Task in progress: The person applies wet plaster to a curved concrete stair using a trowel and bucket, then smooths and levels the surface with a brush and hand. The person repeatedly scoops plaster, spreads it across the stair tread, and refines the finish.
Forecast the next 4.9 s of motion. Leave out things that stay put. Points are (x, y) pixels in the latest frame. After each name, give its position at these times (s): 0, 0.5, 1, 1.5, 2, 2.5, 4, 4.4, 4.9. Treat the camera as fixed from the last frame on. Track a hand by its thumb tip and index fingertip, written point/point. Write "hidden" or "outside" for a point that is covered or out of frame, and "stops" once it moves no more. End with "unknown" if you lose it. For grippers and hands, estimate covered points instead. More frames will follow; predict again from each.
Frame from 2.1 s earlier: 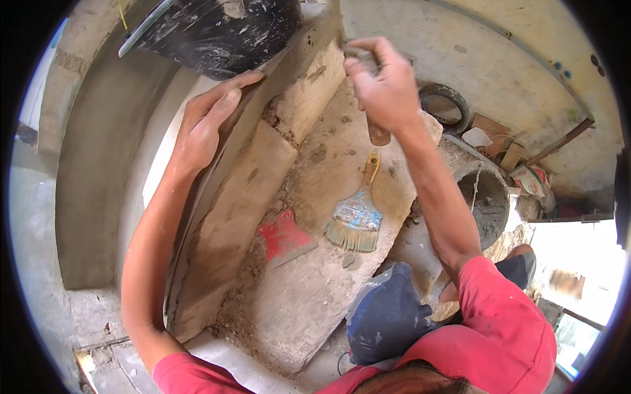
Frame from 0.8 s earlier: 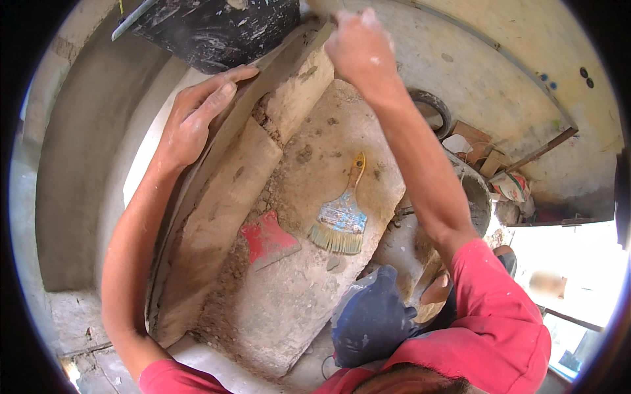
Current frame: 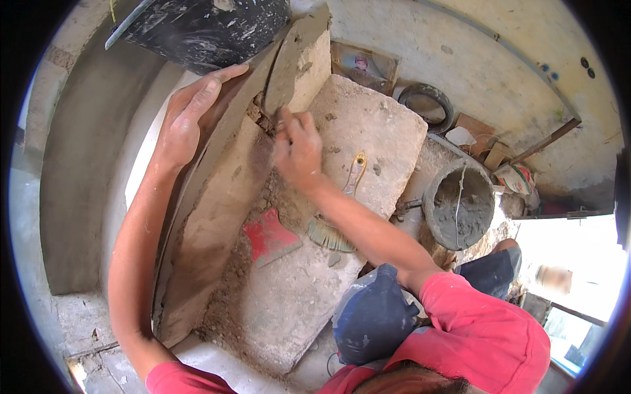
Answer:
steel trowel with wooden handle: (280, 91) (337, 58) (251, 139) (414, 168) (492, 191) (490, 215) (475, 218) (473, 216) (468, 217)
left hand: (215, 78)/(242, 73) (213, 77)/(239, 68) (187, 70)/(226, 65) (175, 67)/(217, 56) (116, 86)/(145, 79) (159, 239)/(146, 212) (164, 309)/(145, 292) (140, 239)/(125, 223) (157, 218)/(140, 204)
right hand: (284, 131)/(281, 110) (336, 87)/(333, 73) (272, 177)/(264, 157) (376, 192)/(373, 172) (500, 226)/(497, 208) (509, 239)/(502, 225) (493, 232)/(487, 226) (487, 230)/(484, 225) (484, 225)/(479, 221)

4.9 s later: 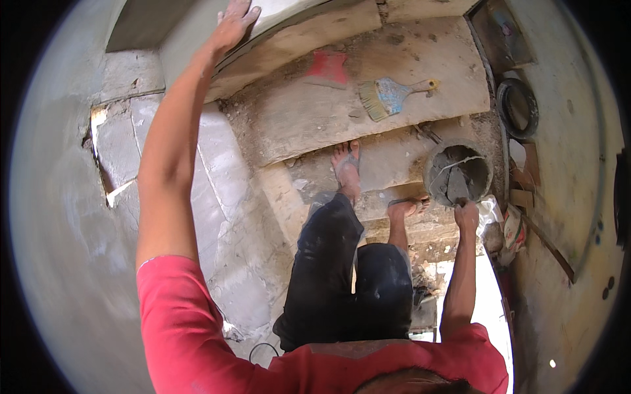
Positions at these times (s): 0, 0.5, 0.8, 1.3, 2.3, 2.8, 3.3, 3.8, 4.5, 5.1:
steel trowel with wooden handle: (457, 189) (459, 184) (464, 187) (467, 183) (460, 206) (462, 206) (460, 189) (458, 206) stops
wide blue paintbrush with yellow handle: (391, 96) (391, 96) (391, 96) (391, 96) (391, 96) (391, 96) (391, 96) (405, 93) (469, 89) (469, 89)
red plastic scraper: (327, 69) (327, 69) (327, 69) (327, 69) (327, 69) (327, 69) (327, 69) (335, 75) (427, 61) (387, 39)
left hand: (254, 11)/outside (255, 13)/outside (252, 10)/outside (253, 10)/outside (250, 16)/outside (257, 9)/outside (324, 84)/(305, 72) (328, 78)/(313, 75) (343, 101)/(332, 84) (298, 116)/(279, 110)
right hand: (459, 206)/(460, 201) (455, 200)/(461, 199) (463, 206)/(470, 206) (471, 202)/(478, 202) (450, 232)/(456, 226) (452, 231)/(457, 226) (466, 210)/(472, 194) (445, 99)/(440, 87) (422, 71)/(428, 69) (381, 58)/(386, 53)

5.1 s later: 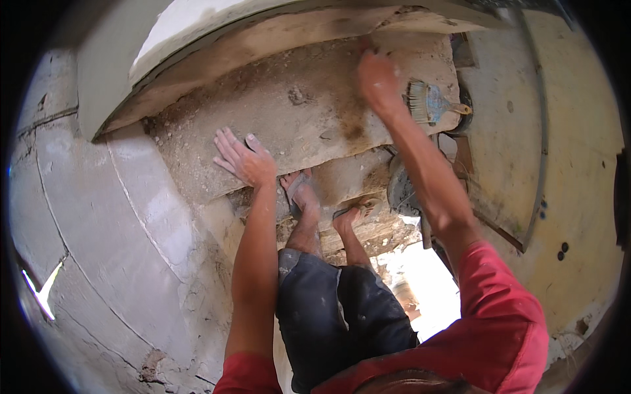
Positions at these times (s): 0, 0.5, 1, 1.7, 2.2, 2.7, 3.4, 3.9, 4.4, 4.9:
red plastic scraper: (369, 47) (274, 81) (255, 92) (279, 94) (231, 113) (215, 112) (165, 123) (156, 130) (170, 155) (158, 137)
right hand: (358, 68)/(362, 63) (300, 82)/(300, 77) (268, 96)/(269, 91) (289, 90)/(291, 85) (246, 110)/(248, 104) (226, 111)/(227, 106) (176, 124)/(179, 115) (168, 127)/(174, 123) (175, 139)/(180, 134) (176, 143)/(175, 137)

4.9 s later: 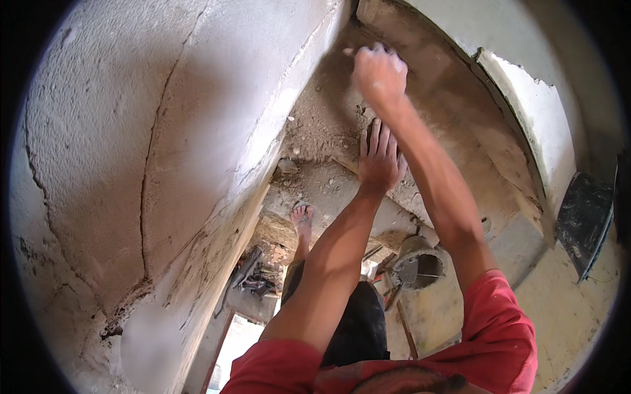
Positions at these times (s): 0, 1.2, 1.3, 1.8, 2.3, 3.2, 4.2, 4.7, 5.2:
red plastic scraper: (352, 52) (354, 51) (335, 63) (358, 55) (359, 99) (465, 146) (335, 107) (303, 109) (360, 154)
left hand: (399, 159)/(390, 132) (400, 159)/(392, 128) (399, 159)/(392, 128) (398, 154)/(387, 126) (398, 150)/(389, 126) (339, 120)/(330, 94) (293, 138)/(303, 136) (296, 137)/(310, 131) (303, 143)/(315, 140)
right hand: (353, 76)/(354, 70) (354, 70)/(356, 68) (342, 75)/(343, 73) (358, 70)/(360, 74) (376, 102)/(377, 101) (456, 154)/(457, 148) (341, 120)/(342, 114) (308, 119)/(313, 116) (374, 168)/(370, 162)

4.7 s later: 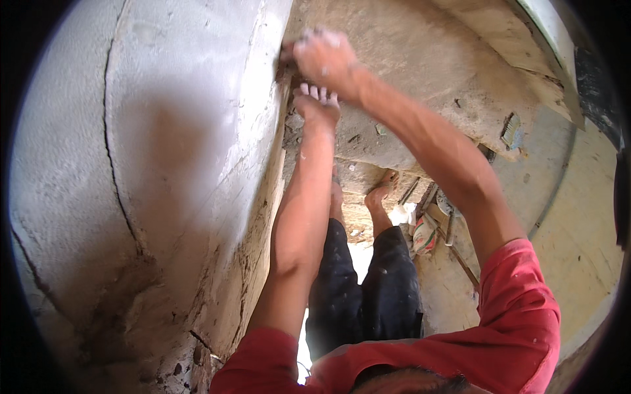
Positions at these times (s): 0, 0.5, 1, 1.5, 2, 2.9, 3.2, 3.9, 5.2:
red plastic scraper: (292, 49) (367, 74) (440, 109) (444, 64) (397, 65) (427, 79) (457, 77) (417, 20) (446, 33)
left hand: (294, 85)/(306, 77) (304, 87)/(315, 83) (349, 97)/(357, 100) (302, 83)/(314, 84) (282, 83)/(301, 88) (274, 89)/(292, 98) (270, 83)/(285, 90) (277, 91)/(293, 105) (387, 38)/(367, 11)
right hand: (301, 56)/(304, 53) (387, 83)/(381, 80) (450, 111)/(443, 101) (435, 85)/(435, 79) (405, 67)/(399, 64) (433, 77)/(434, 76) (470, 76)/(468, 75) (432, 28)/(429, 23) (453, 39)/(451, 34)

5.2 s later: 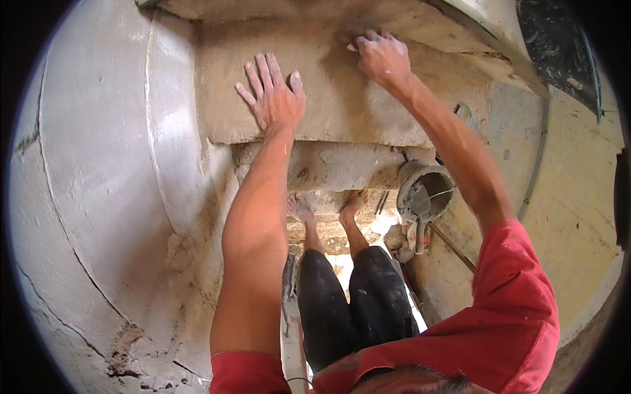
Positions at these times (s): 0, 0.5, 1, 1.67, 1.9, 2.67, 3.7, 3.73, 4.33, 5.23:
red plastic scraper: (355, 45) (300, 51) (270, 52) (267, 33) (242, 35) (237, 35) (317, 107) (324, 120) (361, 89) (212, 133)
left hand: (293, 75)/(267, 55) (291, 77)/(261, 60) (286, 81)/(258, 62) (286, 81)/(258, 65) (288, 81)/(260, 64) (291, 80)/(260, 64) (286, 80)/(259, 63) (286, 81)/(259, 64) (288, 78)/(269, 59) (326, 180)/(323, 162)
right hand: (363, 49)/(361, 44) (305, 46)/(312, 43) (281, 49)/(285, 46) (268, 35)/(283, 32) (249, 35)/(258, 33) (238, 41)/(252, 36) (315, 97)/(324, 93) (319, 111)/(327, 107) (362, 103)/(360, 97) (227, 140)/(228, 134)

